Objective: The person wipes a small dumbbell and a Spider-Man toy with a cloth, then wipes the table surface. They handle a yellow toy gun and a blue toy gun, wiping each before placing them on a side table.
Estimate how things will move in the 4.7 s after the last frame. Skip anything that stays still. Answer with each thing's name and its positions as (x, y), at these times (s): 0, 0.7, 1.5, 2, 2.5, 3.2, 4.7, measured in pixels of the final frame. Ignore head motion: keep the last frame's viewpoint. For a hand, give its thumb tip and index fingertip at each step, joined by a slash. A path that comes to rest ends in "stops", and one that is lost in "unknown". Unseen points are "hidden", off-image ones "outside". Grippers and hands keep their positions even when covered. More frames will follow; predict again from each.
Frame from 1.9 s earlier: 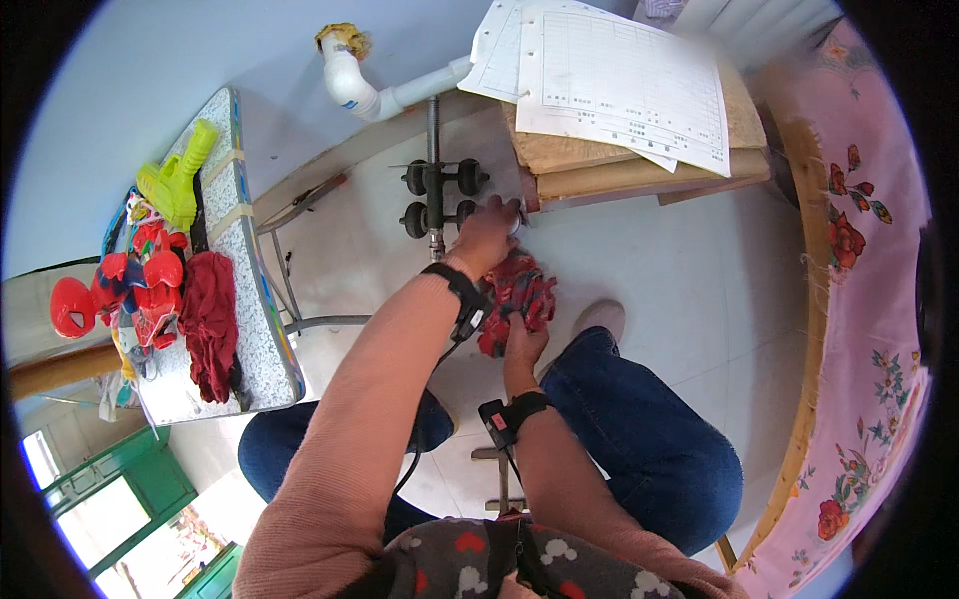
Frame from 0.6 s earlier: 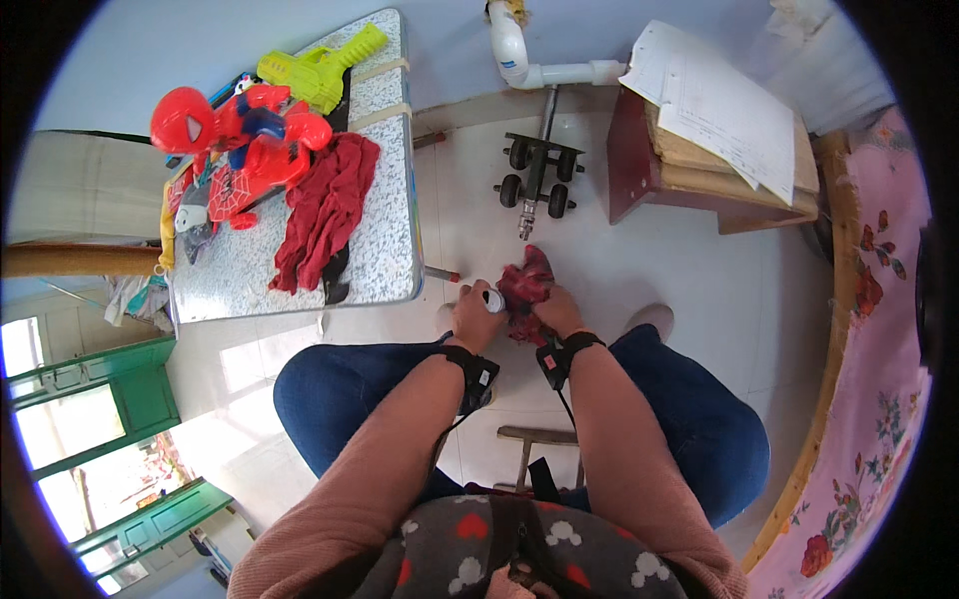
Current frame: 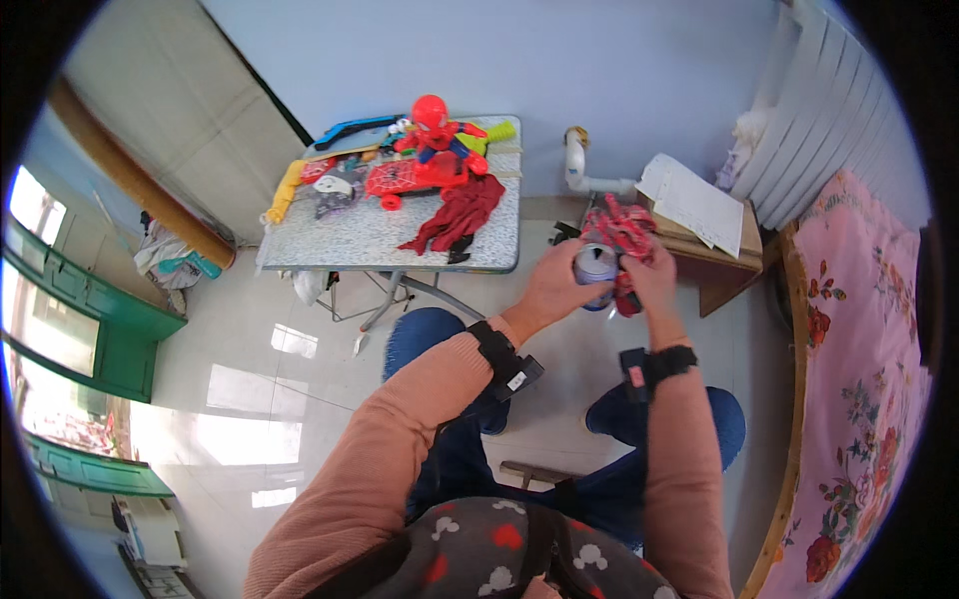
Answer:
blue and white drink can: (595, 274) (596, 246) (601, 241) (599, 240) (586, 220) (549, 202) (699, 204)
red and grey patterned cloth: (622, 244) (662, 254) (638, 247) (638, 239) (619, 244) (607, 254) (570, 335)
left hand: (606, 285)/(588, 246) (611, 242)/(593, 215) (618, 231)/(598, 217) (611, 242)/(596, 213) (592, 222)/(579, 217) (543, 193)/(557, 193) (707, 229)/(708, 184)
right hand: (623, 257)/(628, 230) (663, 257)/(674, 234) (641, 267)/(657, 235) (635, 268)/(650, 230) (628, 278)/(629, 238) (607, 288)/(617, 259) (576, 340)/(572, 336)

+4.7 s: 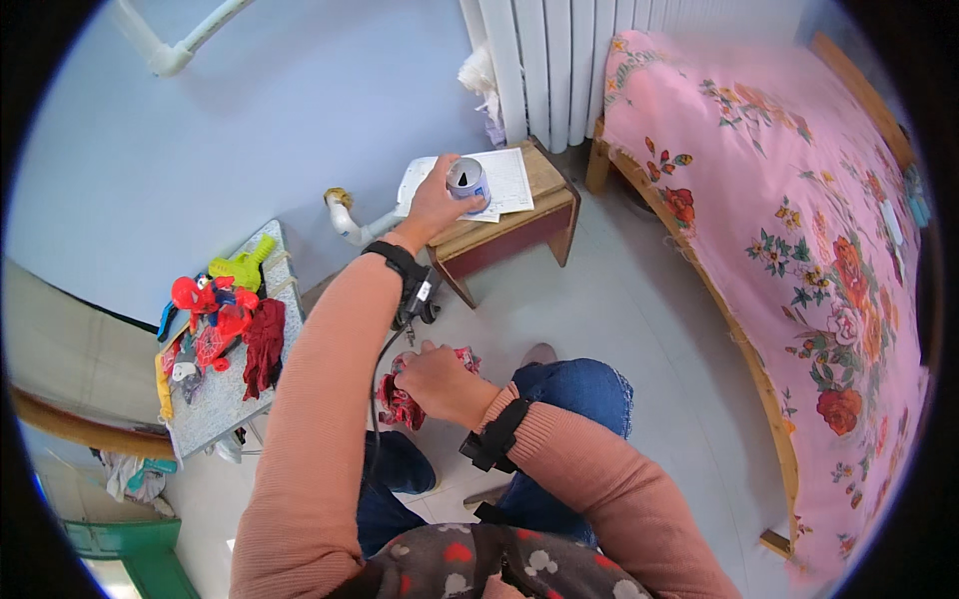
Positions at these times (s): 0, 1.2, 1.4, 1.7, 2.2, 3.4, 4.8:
blue and white drink can: (468, 184) (510, 276) stops
red and grey patterned cloth: (411, 389) (467, 424) (425, 436) (428, 423) (390, 416) (364, 401) (260, 377)
dark red cloth: (262, 344) (262, 344) (262, 344) (266, 333) (276, 332) (187, 418) (235, 386)
left hand: (485, 205)/(465, 160) (511, 315)/(503, 300) (450, 351)/(451, 328) (295, 361)/(276, 342) (277, 360)/(270, 349) (196, 434)/(188, 421) (232, 388)/(221, 373)
right hand: (417, 390)/(414, 388) (450, 434)/(444, 425) (443, 431)/(431, 424) (435, 411)/(414, 392) (400, 405)/(388, 381) (380, 397)/(368, 366) (296, 390)/(259, 350)

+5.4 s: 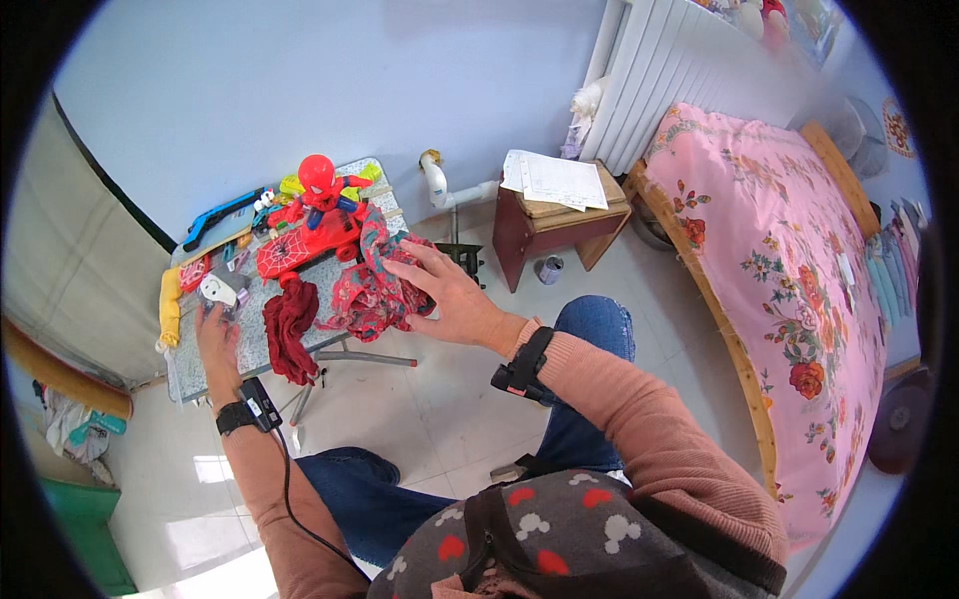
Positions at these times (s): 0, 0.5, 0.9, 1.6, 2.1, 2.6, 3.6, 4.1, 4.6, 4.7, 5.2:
red and grey patterned cloth: (375, 288) (377, 289) (377, 289) (377, 289) (377, 289) (357, 306) (228, 335) stops
dark red cloth: (291, 325) (291, 325) (291, 325) (298, 311) (301, 309) (202, 320) (295, 261) (362, 236) (326, 249) (304, 281) (301, 274)
grey and white plush toy: (223, 289) (264, 226) (419, 212) (568, 182) stops
Spider-Man skateboard toy: (315, 225) (315, 225) (315, 225) (315, 225) (315, 225) (315, 225) (315, 225) (322, 222) (334, 209) stops
left hand: (215, 309)/(206, 302) (223, 274)/(220, 247) (328, 272)/(331, 246) (311, 311)/(282, 290) (308, 329)/(291, 302) (205, 330)/(185, 318) (294, 279)/(281, 257) (302, 274)/(271, 242) (325, 290)/(291, 261) (329, 298)/(302, 266) (332, 299)/(301, 275)
right hand: (415, 315)/(389, 263) (390, 259)/(388, 204) (442, 218)/(440, 171) (576, 192)/(587, 168) (521, 192)/(526, 164) (386, 315)/(360, 275) (302, 281)/(296, 234) (366, 236)/(366, 208) (340, 275)/(323, 244) (334, 293)/(305, 271) (325, 289)/(304, 275)

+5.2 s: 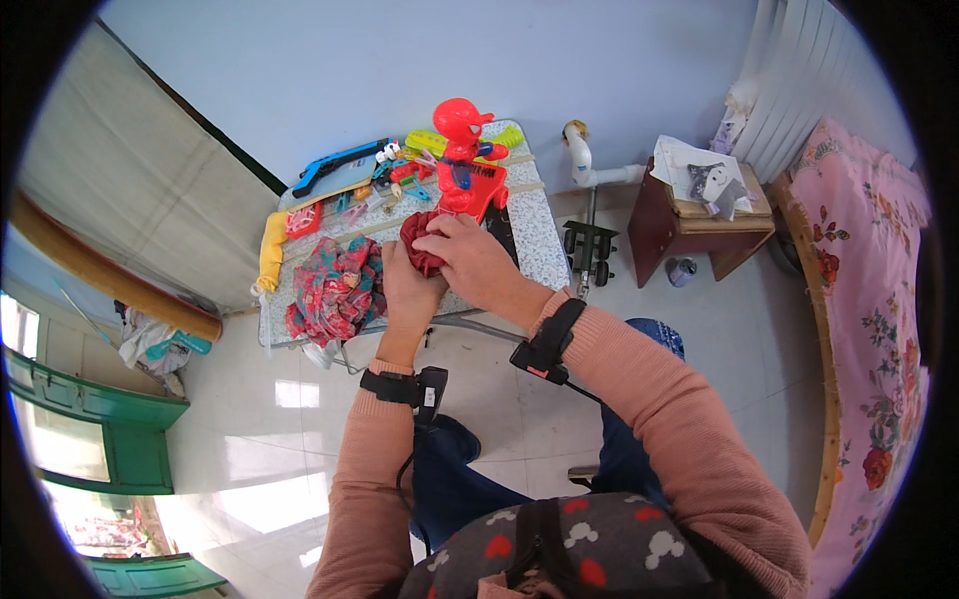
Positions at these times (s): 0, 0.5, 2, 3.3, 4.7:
dark red cloth: (424, 240) (517, 192) (533, 231) (479, 192) (531, 192)
Spider-Man skateboard toy: (466, 177) (470, 198) (445, 219) (450, 254) (453, 223)
left hand: (454, 269)/(423, 238) (442, 266)/(415, 226) (464, 237)/(458, 209) (437, 248)/(451, 230) (454, 240)/(438, 218)
right hand: (448, 258)/(427, 242) (532, 202)/(519, 182) (539, 212)/(517, 206) (493, 208)/(482, 192) (542, 191)/(531, 176)

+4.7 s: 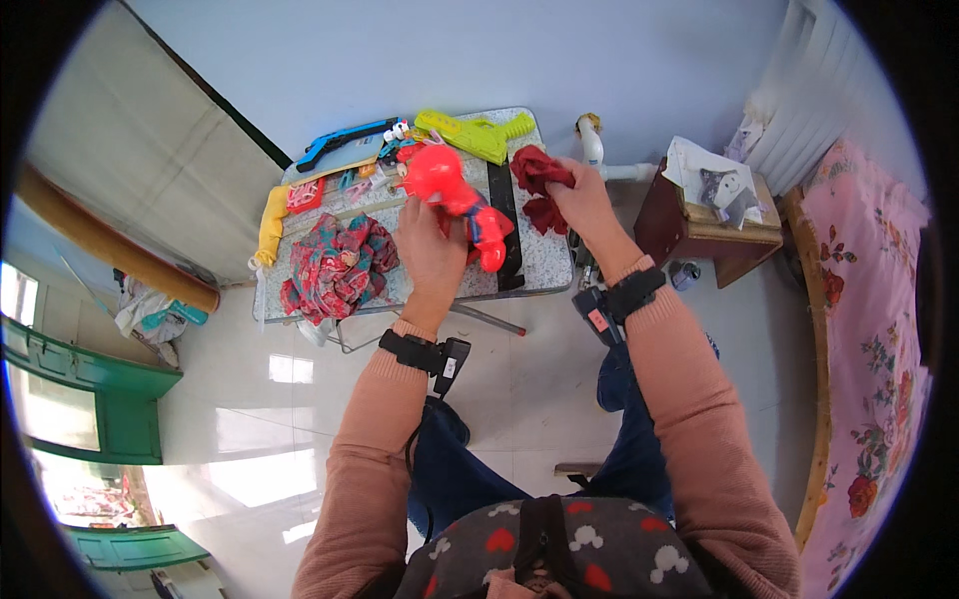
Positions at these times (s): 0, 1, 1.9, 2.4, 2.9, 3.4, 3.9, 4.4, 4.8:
dark red cloth: (539, 181) (574, 192) (497, 222) (492, 165) (503, 79) (464, 170) (511, 111) (542, 142) (578, 180)
Spider-Man skateboard toy: (457, 207) (476, 174) (480, 172) (473, 167) (485, 169) (480, 183) (481, 175) (484, 169) (493, 176)
left hand: (457, 224)/(442, 201) (459, 246)/(423, 191) (469, 251)/(429, 211) (472, 236)/(448, 180) (474, 236)/(457, 181) (473, 234)/(456, 185) (473, 234)/(456, 179) (467, 234)/(457, 180) (450, 223)/(453, 180)
right hand: (551, 181)/(541, 166) (571, 194)/(572, 172) (521, 215)/(499, 197) (505, 198)/(489, 162) (520, 121)/(498, 78) (500, 185)/(463, 145) (533, 124)/(524, 101) (543, 146)/(541, 136) (570, 171)/(564, 167)

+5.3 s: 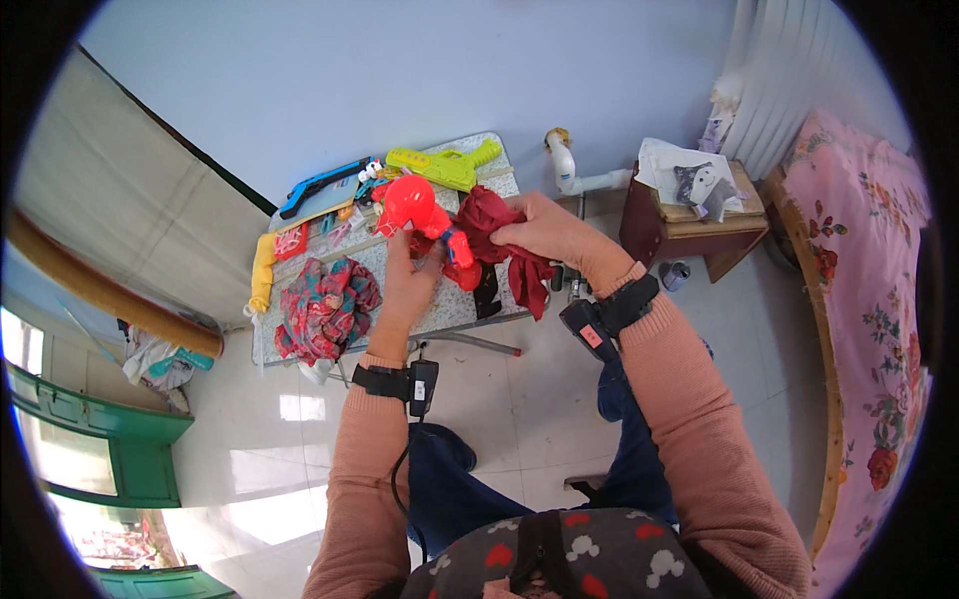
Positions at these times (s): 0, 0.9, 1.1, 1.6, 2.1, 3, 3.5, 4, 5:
dark red cloth: (501, 237) (488, 223) (494, 224) (482, 229) (511, 211) (451, 267) (481, 288) (499, 295) (499, 295)
Spider-Man skateboard toy: (430, 228) (437, 226) (438, 228) (451, 228) (482, 234) (465, 199) (425, 199) (415, 186) (523, 211)
left hand: (441, 247)/(427, 221) (441, 260)/(430, 229) (438, 260)/(428, 228) (445, 261)/(424, 218) (450, 266)/(433, 221) (451, 272)/(422, 230) (423, 265)/(388, 236) (418, 254)/(384, 219) (491, 281)/(469, 216)
right hand: (496, 228)/(490, 226) (501, 232)/(477, 220) (511, 238)/(489, 230) (519, 236)/(482, 224) (533, 206)/(509, 195) (489, 251)/(465, 234) (470, 306)/(449, 288) (486, 245)/(491, 212) (548, 211)/(548, 199)

